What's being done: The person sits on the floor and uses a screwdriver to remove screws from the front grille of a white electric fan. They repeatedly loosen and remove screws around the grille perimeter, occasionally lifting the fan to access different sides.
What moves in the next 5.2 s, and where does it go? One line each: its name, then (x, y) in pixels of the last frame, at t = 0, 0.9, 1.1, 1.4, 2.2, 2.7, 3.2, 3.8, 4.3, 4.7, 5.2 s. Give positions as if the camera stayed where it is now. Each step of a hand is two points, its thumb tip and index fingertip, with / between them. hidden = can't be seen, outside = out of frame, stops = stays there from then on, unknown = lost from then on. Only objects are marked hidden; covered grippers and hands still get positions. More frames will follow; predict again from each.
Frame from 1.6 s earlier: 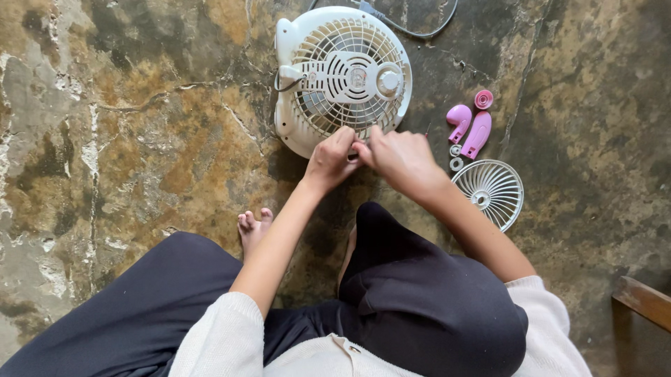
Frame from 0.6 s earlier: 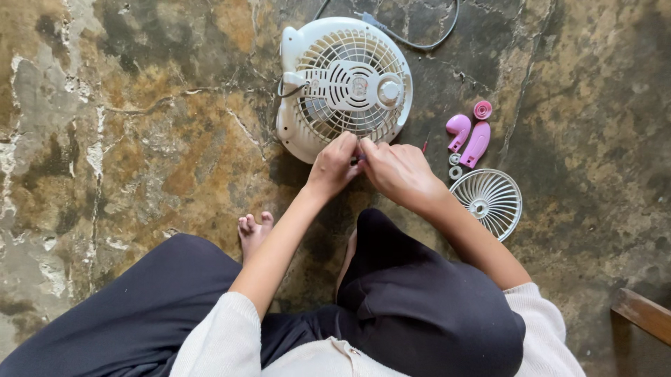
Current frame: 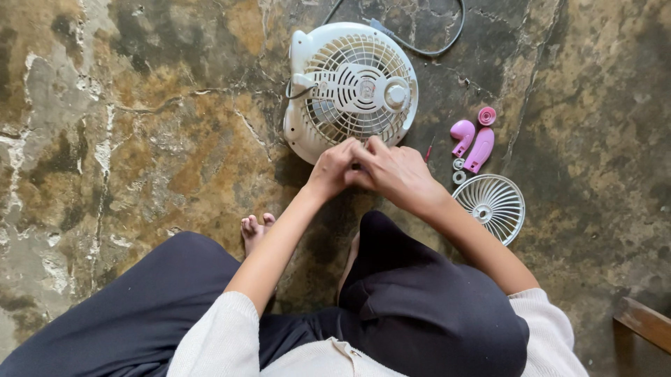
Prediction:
left hand: (364, 165)/(358, 155) (359, 166)/(356, 152) (362, 167)/(354, 152) (363, 173)/(368, 154) (366, 164)/(357, 144) (363, 178)/(361, 162) (358, 158)/(351, 147) (358, 171)/(360, 155) (362, 156)/(354, 155) (354, 181)/(360, 162) (362, 162)/(352, 147)
right hand: (357, 178)/(362, 156) (353, 172)/(364, 156) (361, 167)/(376, 159) (371, 171)/(359, 165) (365, 163)/(366, 152) (369, 176)/(350, 162) (357, 163)/(366, 156) (371, 179)/(357, 169) (363, 162)/(372, 157) (367, 178)/(344, 168) (361, 164)/(362, 155)

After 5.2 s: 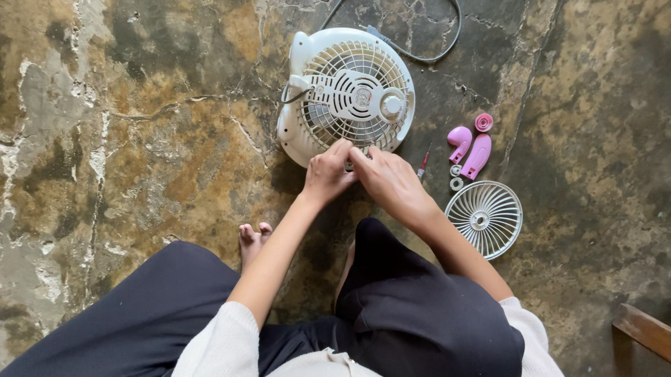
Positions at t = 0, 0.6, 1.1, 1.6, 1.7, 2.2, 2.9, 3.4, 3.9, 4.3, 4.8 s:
left hand: (361, 168)/(351, 153) (357, 165)/(351, 149) (364, 174)/(353, 158) (359, 181)/(361, 160) (355, 180)/(358, 166) (360, 159)/(350, 152) (364, 168)/(356, 150) (357, 177)/(354, 164) (362, 166)/(353, 155) (353, 174)/(356, 160) (355, 180)/(365, 155)
right hand: (360, 171)/(361, 161) (353, 171)/(364, 156) (361, 187)/(359, 167) (361, 167)/(359, 154) (353, 173)/(348, 157) (353, 164)/(369, 158) (355, 164)/(366, 154) (368, 178)/(345, 167) (352, 168)/(363, 153) (365, 192)/(355, 184) (372, 183)/(371, 180)

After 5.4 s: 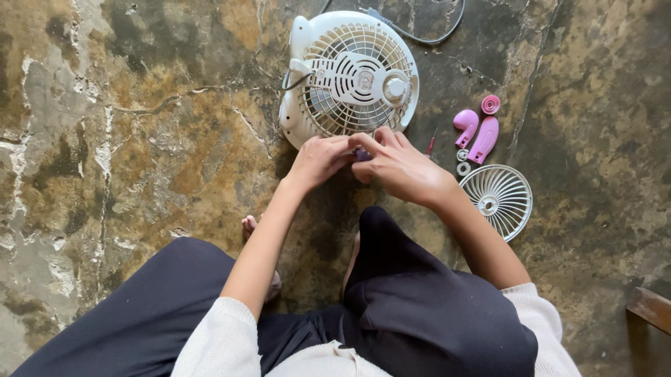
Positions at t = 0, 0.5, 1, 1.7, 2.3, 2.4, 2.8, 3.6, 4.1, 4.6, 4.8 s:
purple-handled screwdriver: (362, 155) (357, 153) (353, 148) (386, 140) (384, 156) (379, 154) (357, 158) (372, 157) (353, 159) (356, 155) (357, 153)
left hand: (352, 157)/(357, 142) (325, 139)/(324, 129) (279, 102)/(260, 98) (285, 97)/(279, 99) (292, 105)/(280, 99) (291, 105)/(280, 100) (291, 107)/(282, 102) (361, 163)/(367, 142) (363, 162)/(356, 148) stops
right hand: (364, 175)/(356, 166) (360, 178)/(353, 162) (365, 158)/(354, 142) (384, 153)/(386, 142) (383, 165)/(401, 151) (377, 164)/(393, 149) (358, 166)/(362, 151) (368, 167)/(375, 147) (363, 162)/(365, 150) (356, 167)/(359, 152) (352, 155)/(370, 146)

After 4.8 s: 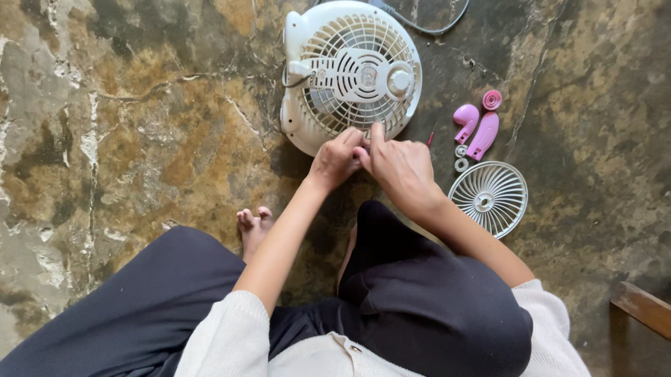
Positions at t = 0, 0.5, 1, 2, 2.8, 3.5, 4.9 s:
purple-handled screwdriver: (363, 147) (365, 151) (367, 155) (361, 151) (355, 148) (373, 144) (376, 137)
right hand: (359, 149)/(378, 140) (383, 165)/(369, 158) (372, 156)/(382, 143) (356, 155)/(376, 150) (363, 156)/(367, 138) (366, 159)/(369, 145) (368, 161)/(365, 134)

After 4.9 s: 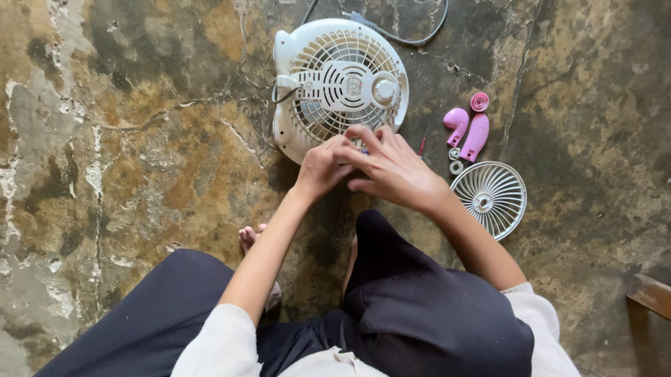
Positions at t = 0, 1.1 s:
purple-handled screwdriver: (363, 151) (343, 161)
right hand: (355, 174)/(350, 148) (359, 158)/(354, 144)

